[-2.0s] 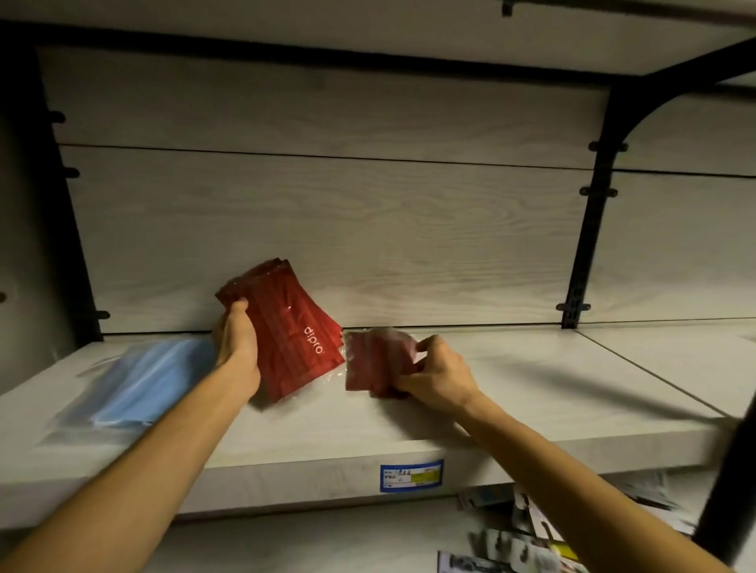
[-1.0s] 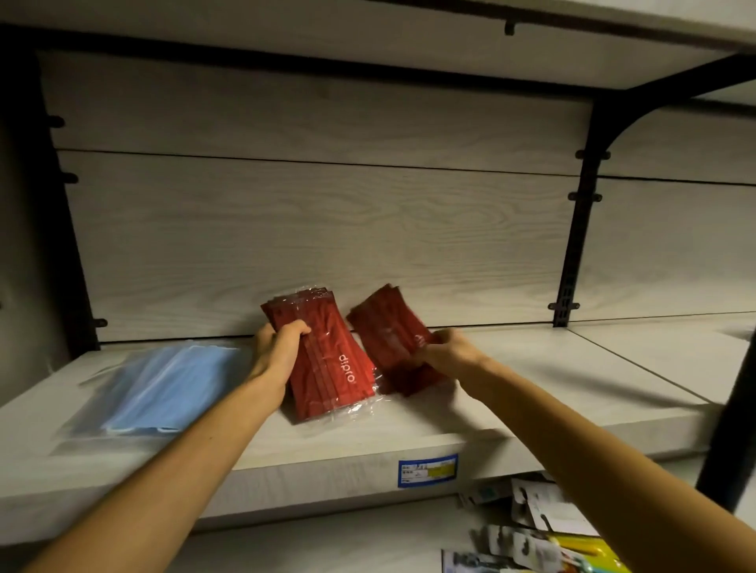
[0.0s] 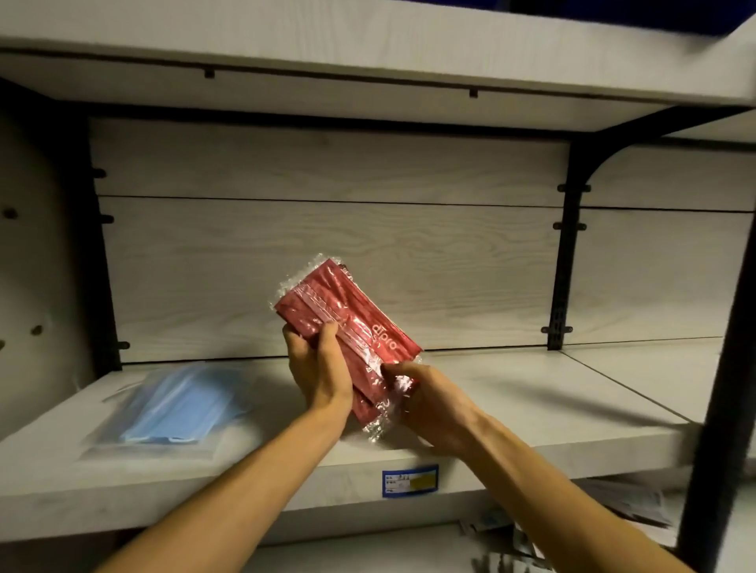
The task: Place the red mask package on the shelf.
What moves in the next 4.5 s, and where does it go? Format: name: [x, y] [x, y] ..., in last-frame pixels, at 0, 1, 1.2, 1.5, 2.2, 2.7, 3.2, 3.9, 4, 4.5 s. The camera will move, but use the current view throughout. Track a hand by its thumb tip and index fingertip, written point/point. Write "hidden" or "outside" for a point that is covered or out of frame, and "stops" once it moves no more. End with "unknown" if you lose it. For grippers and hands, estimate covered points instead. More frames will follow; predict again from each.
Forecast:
stack of red mask packages: [348, 339] [402, 382] [402, 393] [399, 395] [486, 348] outside outside outside outside outside
left hand: [333, 324]/[321, 316] [373, 390]/[350, 362] [371, 407]/[357, 366] [361, 414]/[360, 374] [449, 354]/[458, 324] outside outside outside/[743, 377] outside/[746, 377] outside/[745, 382]
right hand: [382, 371]/[375, 373] [450, 382]/[455, 352] [439, 392]/[450, 367] [437, 402]/[439, 371] [532, 372]/[529, 345] outside outside outside outside outside

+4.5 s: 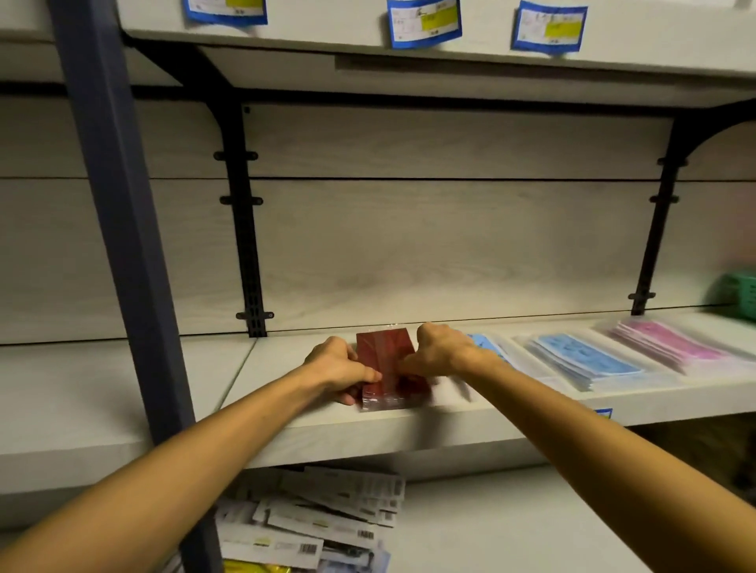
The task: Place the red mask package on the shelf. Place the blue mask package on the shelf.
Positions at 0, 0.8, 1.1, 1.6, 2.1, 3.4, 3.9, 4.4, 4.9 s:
left hand: [378, 378]/[364, 376] [369, 349]/[374, 344] [378, 358]/[378, 349] [381, 367]/[376, 356] [377, 346]/[368, 333] outside outside outside outside
right hand: [400, 363]/[420, 363] [398, 353]/[388, 339] [398, 357]/[390, 360] [393, 360]/[386, 344] [394, 341]/[389, 317] outside outside outside outside

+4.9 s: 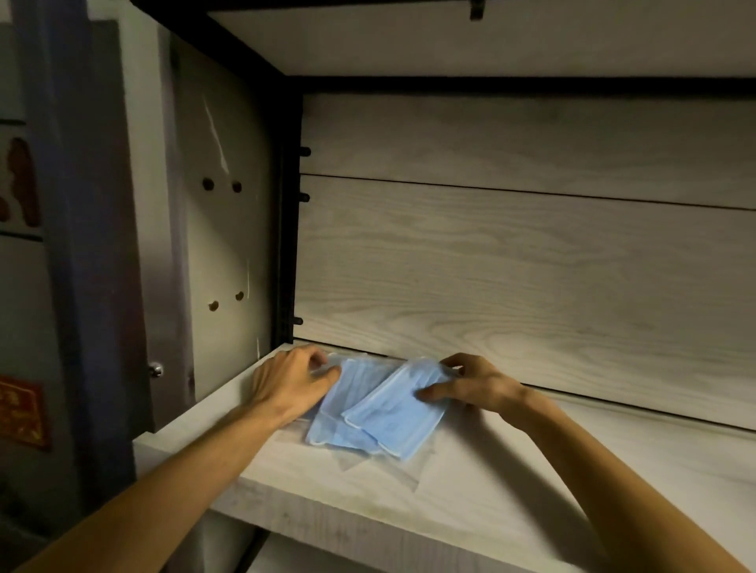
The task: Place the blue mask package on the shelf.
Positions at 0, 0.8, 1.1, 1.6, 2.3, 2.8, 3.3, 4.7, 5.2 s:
stack of blue mask packages: [372, 409] [354, 420] [351, 417] [350, 397] [325, 383] [325, 389] [330, 395] [287, 403] [344, 406]
left hand: [338, 366]/[326, 360] [336, 381]/[330, 342] [333, 375]/[339, 344] [314, 356]/[325, 333] [291, 346]/[300, 344] [291, 353]/[298, 351] [292, 364]/[301, 356] [271, 365]/[270, 364] [321, 366]/[321, 363]
right hand: [414, 392]/[435, 368] [461, 366]/[455, 375] [459, 353]/[452, 357] [478, 344]/[474, 341] [397, 394]/[431, 409] [442, 387]/[439, 386] [471, 345]/[464, 337] [455, 406]/[452, 405] [449, 347]/[440, 346]

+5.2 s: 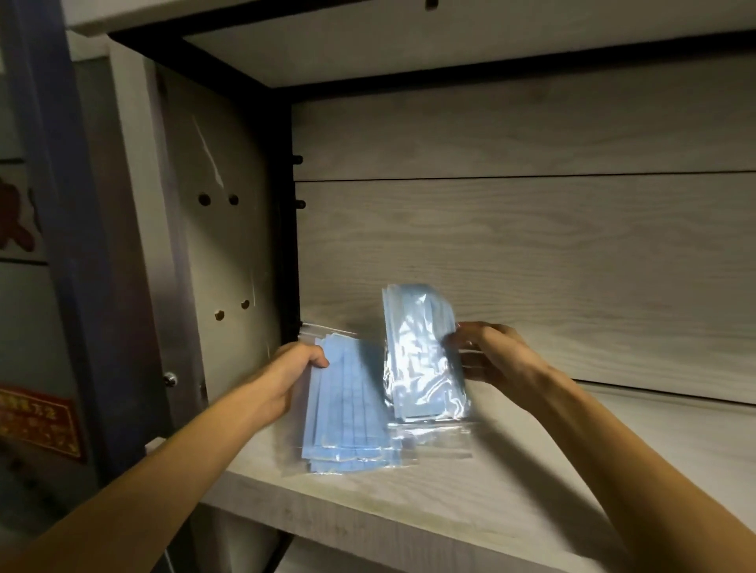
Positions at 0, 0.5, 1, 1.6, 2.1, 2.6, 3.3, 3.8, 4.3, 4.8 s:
stack of blue mask packages: [348, 404] [379, 400] [368, 416] [352, 397] [360, 406] [311, 401] [369, 386] [400, 399] [398, 422] [382, 404]
left hand: [323, 366]/[325, 364] [370, 365]/[364, 351] [366, 331]/[373, 347] [320, 342]/[327, 358] [335, 370]/[326, 365] [292, 352]/[286, 357] [343, 330]/[337, 332] [382, 350]/[372, 352] [404, 371]/[390, 364] [369, 330]/[382, 352]
right hand: [448, 340]/[439, 340] [444, 347]/[464, 348] [434, 364]/[444, 343] [427, 314]/[424, 320] [404, 359]/[437, 393] [447, 394]/[448, 388] [488, 324]/[491, 319] [464, 336]/[459, 326] [465, 342]/[452, 337] [485, 340]/[491, 337]

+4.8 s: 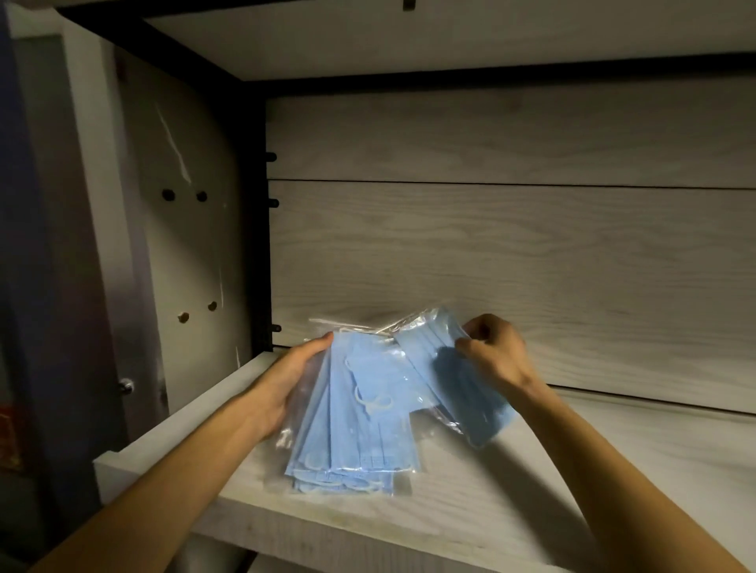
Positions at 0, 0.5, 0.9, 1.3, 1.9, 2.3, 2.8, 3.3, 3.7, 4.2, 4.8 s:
stack of blue mask packages: [354, 411] [359, 425] [363, 416] [368, 398] [273, 407] [280, 403] [389, 391] [494, 357] [568, 353] [584, 406] [594, 378]
left hand: [342, 335]/[355, 357] [362, 353]/[358, 359] [347, 340]/[358, 366] [335, 323]/[337, 341] [251, 367]/[247, 374] [260, 358]/[258, 362] [374, 315]/[362, 330] [472, 305]/[454, 310] [508, 335]/[513, 332] [530, 396]/[514, 373] [527, 368]/[515, 349]
right hand: [459, 345]/[465, 342] [437, 349]/[436, 350] [452, 347]/[449, 334] [405, 373]/[416, 368] [357, 410]/[402, 412] [425, 373]/[420, 352] [444, 385]/[447, 357] [541, 393]/[520, 402] [635, 379]/[641, 355] [669, 415]/[672, 365] [676, 398]/[673, 364]

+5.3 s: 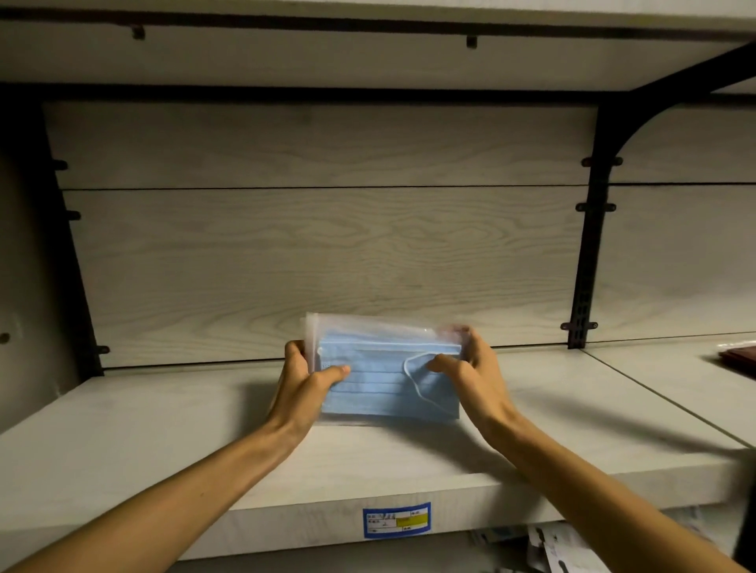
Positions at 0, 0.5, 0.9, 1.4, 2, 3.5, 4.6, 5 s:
stack of blue mask packages: [385, 371] [383, 366] [384, 364] [374, 313] [451, 349] outside [618, 395] [609, 405]
left hand: [347, 368]/[322, 351] [337, 372]/[335, 351] [345, 382]/[336, 357] [342, 345]/[332, 333] [387, 352]/[407, 360] outside [586, 380]/[602, 396] [615, 400]/[601, 392]
right hand: [432, 363]/[432, 338] [423, 379]/[428, 383] [425, 381]/[435, 346] [426, 344]/[431, 348] [484, 362]/[477, 349] outside [641, 379]/[633, 384] [612, 380]/[614, 380]

